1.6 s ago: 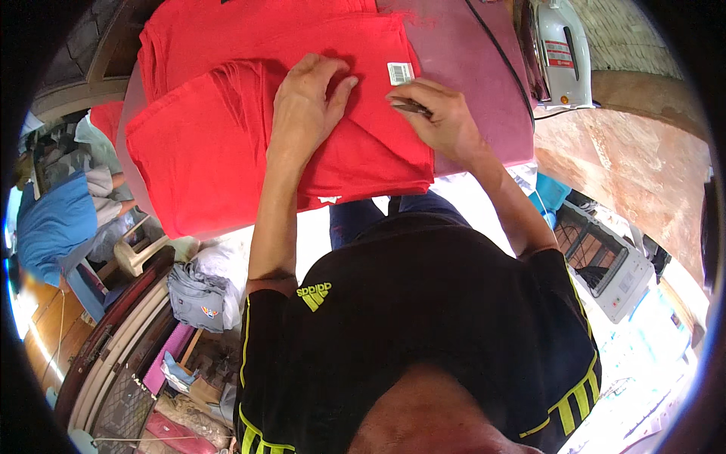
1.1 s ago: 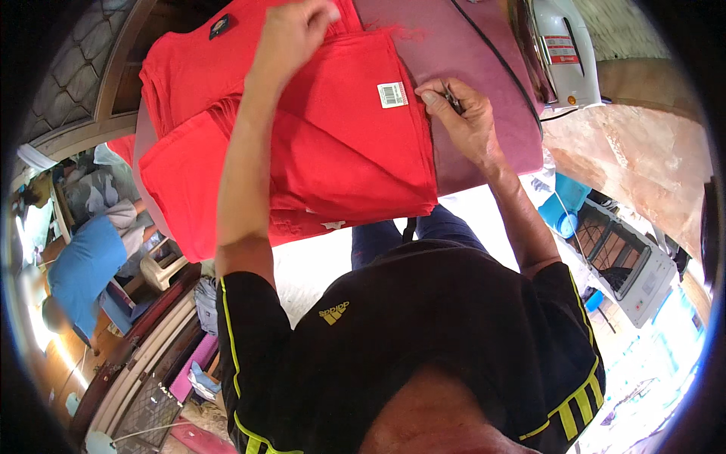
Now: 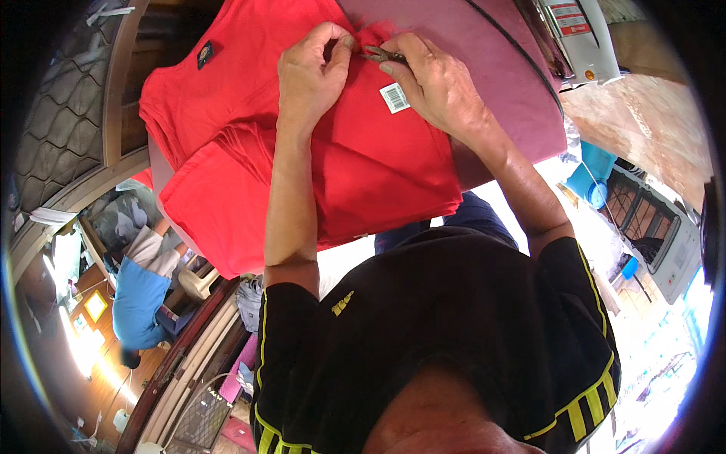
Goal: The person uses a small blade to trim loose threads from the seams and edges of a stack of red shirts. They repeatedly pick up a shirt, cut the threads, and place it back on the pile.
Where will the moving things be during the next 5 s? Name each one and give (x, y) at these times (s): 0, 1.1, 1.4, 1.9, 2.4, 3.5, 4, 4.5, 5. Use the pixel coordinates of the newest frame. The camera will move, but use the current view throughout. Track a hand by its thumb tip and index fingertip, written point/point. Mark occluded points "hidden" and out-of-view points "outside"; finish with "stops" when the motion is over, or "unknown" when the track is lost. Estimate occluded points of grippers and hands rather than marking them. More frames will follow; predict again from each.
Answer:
small metal thread snips: (385, 56) (425, 17) (431, 20) (336, 34) (336, 71) (311, 84) (309, 68) (306, 58) (305, 92)
red shirt with barcode sticker: (374, 145) (373, 140) (376, 141) (346, 163) (330, 205) (320, 204) (341, 187) (333, 194) (325, 200)
left hand: (347, 40)/(344, 41) (351, 40)/(348, 31) (352, 46)/(347, 42) (286, 116)/(279, 112) (294, 185)/(288, 187) (294, 159)/(270, 161) (281, 172)/(276, 175) (283, 124)/(276, 121) (299, 165)/(272, 154)
right hand: (385, 65)/(393, 48) (428, 24)/(423, 20) (416, 30)/(414, 19) (335, 53)/(298, 47) (314, 93)/(296, 82) (297, 105)/(289, 94) (302, 89)/(292, 76) (306, 77)/(290, 70) (294, 105)/(279, 98)

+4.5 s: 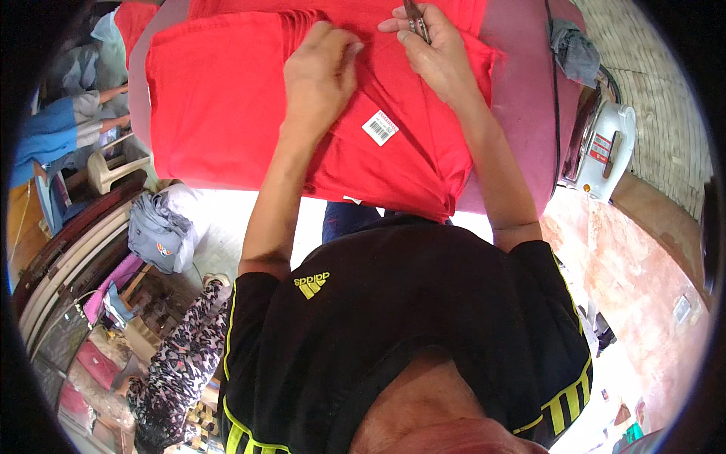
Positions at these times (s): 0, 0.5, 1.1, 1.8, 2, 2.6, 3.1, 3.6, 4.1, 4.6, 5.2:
small metal thread snips: (416, 20) (395, 43) (390, 47) (365, 76) (360, 79) (392, 44) (363, 72) (366, 73) (364, 61) (366, 75) (342, 78)
left hand: (352, 51)/(348, 44) (348, 97)/(333, 69) (348, 81)/(347, 65) (327, 82)/(326, 80) (326, 82)/(326, 79) (337, 86)/(336, 74) (328, 80)/(325, 76) (314, 81)/(315, 77) (305, 89)/(302, 84) (303, 89)/(304, 88) (303, 86)/(309, 85)
right hand: (399, 33)/(395, 17) (374, 45)/(367, 29) (375, 48)/(369, 36) (366, 85)/(363, 69) (366, 87)/(361, 71) (387, 52)/(381, 32) (362, 83)/(361, 64) (367, 77)/(361, 67) (366, 70)/(361, 59) (370, 81)/(359, 68) (349, 84)/(344, 70)

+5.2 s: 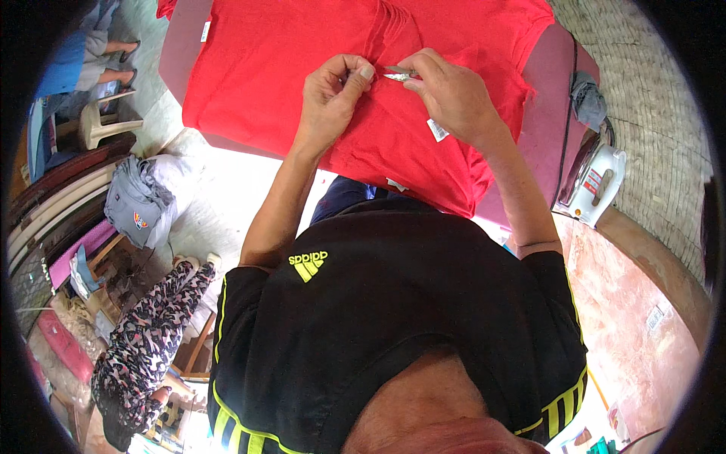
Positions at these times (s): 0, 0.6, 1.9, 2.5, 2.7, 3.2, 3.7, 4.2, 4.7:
small metal thread snips: (402, 75) (416, 79) (424, 62) (413, 77) (409, 76) (447, 65) (488, 60) (497, 77) (495, 74)
red shirt with barcode sticker: (417, 143) (416, 143) (418, 140) (415, 142) (415, 142) (417, 142) (426, 134) stops
left hand: (370, 70)/(372, 71) (316, 143)/(317, 149) (399, 79)/(405, 68) (384, 72)/(388, 67) (385, 70)/(390, 66) (359, 128)/(361, 108) (407, 62)/(422, 45) (444, 62)/(454, 54) (450, 72)/(459, 63)
right hand: (407, 81)/(405, 68) (421, 85)/(413, 74) (428, 66)/(419, 60) (419, 81)/(414, 73) (417, 80)/(412, 73) (439, 69)/(436, 51) (475, 63)/(486, 56) (486, 68)/(493, 58) (493, 73)/(494, 66)

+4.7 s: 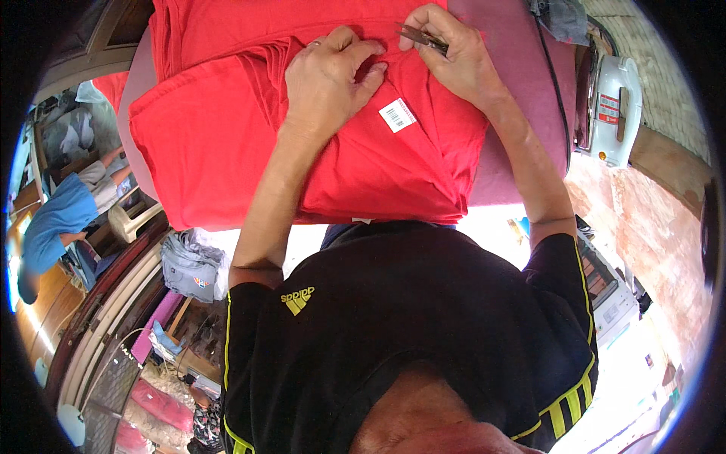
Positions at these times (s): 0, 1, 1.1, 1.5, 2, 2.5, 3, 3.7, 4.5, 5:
small metal thread snips: (424, 39) (388, 57) (388, 57) (408, 55) (406, 51) (389, 57) (408, 54) (386, 55) (418, 38) (444, 92)
left hand: (375, 64)/(379, 49) (359, 57)/(361, 49) (361, 57)/(363, 48) (348, 57)/(349, 46) (367, 61)/(368, 53) (363, 57)/(367, 52) (348, 62)/(349, 56) (355, 57)/(355, 49) (355, 80)/(346, 59) (365, 123)/(365, 115)
right hand: (422, 38)/(416, 30) (394, 61)/(396, 49) (393, 60)/(396, 49) (413, 58)/(404, 49) (412, 56)/(400, 43) (395, 59)/(395, 49) (414, 58)/(406, 48) (393, 62)/(390, 44) (419, 52)/(406, 29) (451, 88)/(426, 79)

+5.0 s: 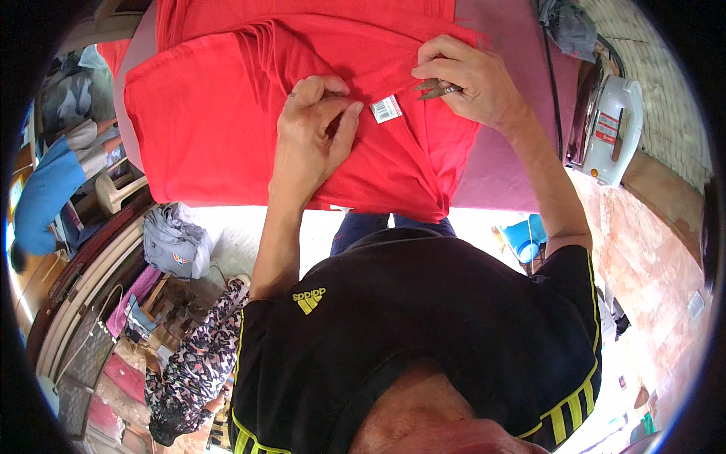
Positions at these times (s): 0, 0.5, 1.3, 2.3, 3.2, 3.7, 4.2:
small metal thread snips: (439, 89) (447, 84) (395, 84) (433, 84) (427, 58) (431, 69) (431, 57)
left hand: (354, 110)/(355, 102) (376, 94)/(379, 80) (358, 82)/(357, 78) (365, 113)/(358, 101) (372, 78)/(365, 53) (352, 47)/(372, 33) (343, 51)/(367, 32)
right hand: (447, 86)/(422, 73) (435, 86)/(425, 74) (399, 93)/(404, 77) (430, 86)/(414, 69) (413, 62)/(402, 53) (388, 80)/(387, 42) (392, 60)/(404, 28)

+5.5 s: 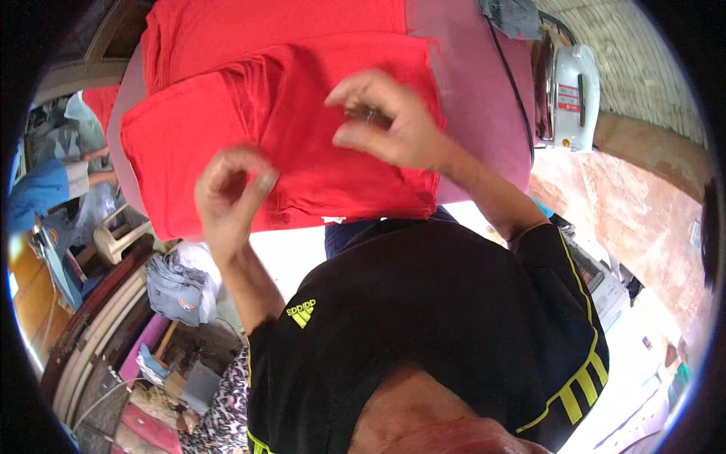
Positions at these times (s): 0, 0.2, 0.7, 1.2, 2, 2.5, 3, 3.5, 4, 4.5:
small metal thread snips: (368, 115) (310, 222) (436, 89) (399, 69) (420, 91) (420, 87) (443, 98) (370, 162) (345, 106) (415, 50)
red shirt with barcode sticker: (312, 159) (288, 154) (325, 169) (325, 169) (325, 169) (325, 169) (325, 169) (325, 169) (334, 167) (372, 130)
left hand: (272, 178)/(263, 170) (250, 216)/(241, 211) (376, 54)/(384, 49) (372, 54)/(382, 50) (380, 69)/(384, 64) (376, 68)/(379, 63) (466, 215)/(473, 209) (266, 189)/(248, 187) (269, 169)/(261, 149) (274, 157)/(272, 146)
right hand: (337, 133)/(333, 107) (314, 220)/(290, 205) (416, 98)/(423, 77) (400, 75)/(409, 66) (418, 97)/(417, 85) (422, 90)/(421, 78) (417, 102)/(420, 83) (342, 178)/(342, 159) (311, 124)/(304, 110) (385, 71)/(374, 58)

